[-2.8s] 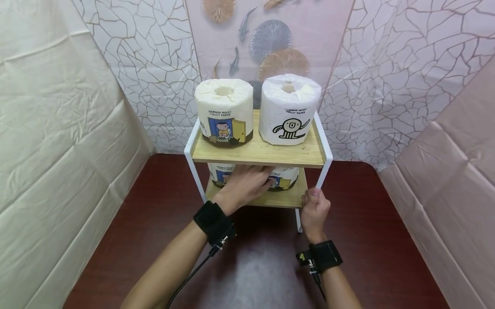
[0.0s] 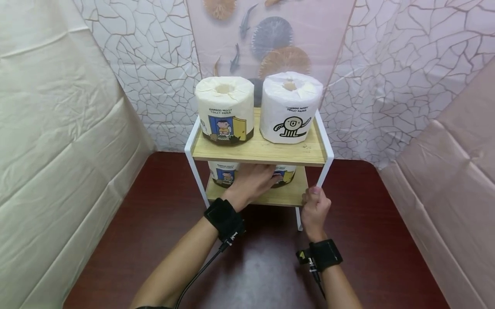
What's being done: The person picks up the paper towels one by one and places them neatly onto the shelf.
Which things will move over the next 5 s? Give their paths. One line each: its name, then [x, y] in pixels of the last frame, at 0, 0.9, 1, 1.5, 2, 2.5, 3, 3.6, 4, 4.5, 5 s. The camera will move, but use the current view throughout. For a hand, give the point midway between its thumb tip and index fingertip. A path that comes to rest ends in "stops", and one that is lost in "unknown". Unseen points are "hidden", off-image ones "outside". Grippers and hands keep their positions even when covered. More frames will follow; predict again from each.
left hand: [286, 165] [285, 167] [285, 168] [284, 169] [274, 176] [254, 175] [240, 163] [240, 162] [242, 163] [247, 168] [256, 175]

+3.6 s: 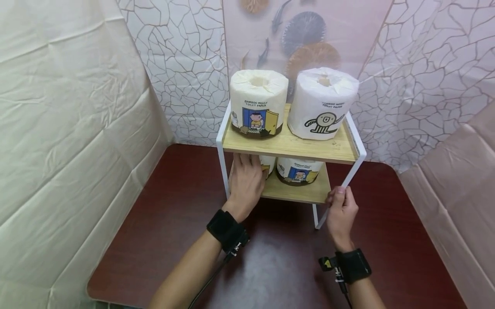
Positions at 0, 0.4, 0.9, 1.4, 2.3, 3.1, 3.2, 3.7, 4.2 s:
left hand: [265, 157] [266, 158] [271, 163] [283, 170] [308, 137] [328, 107] stops

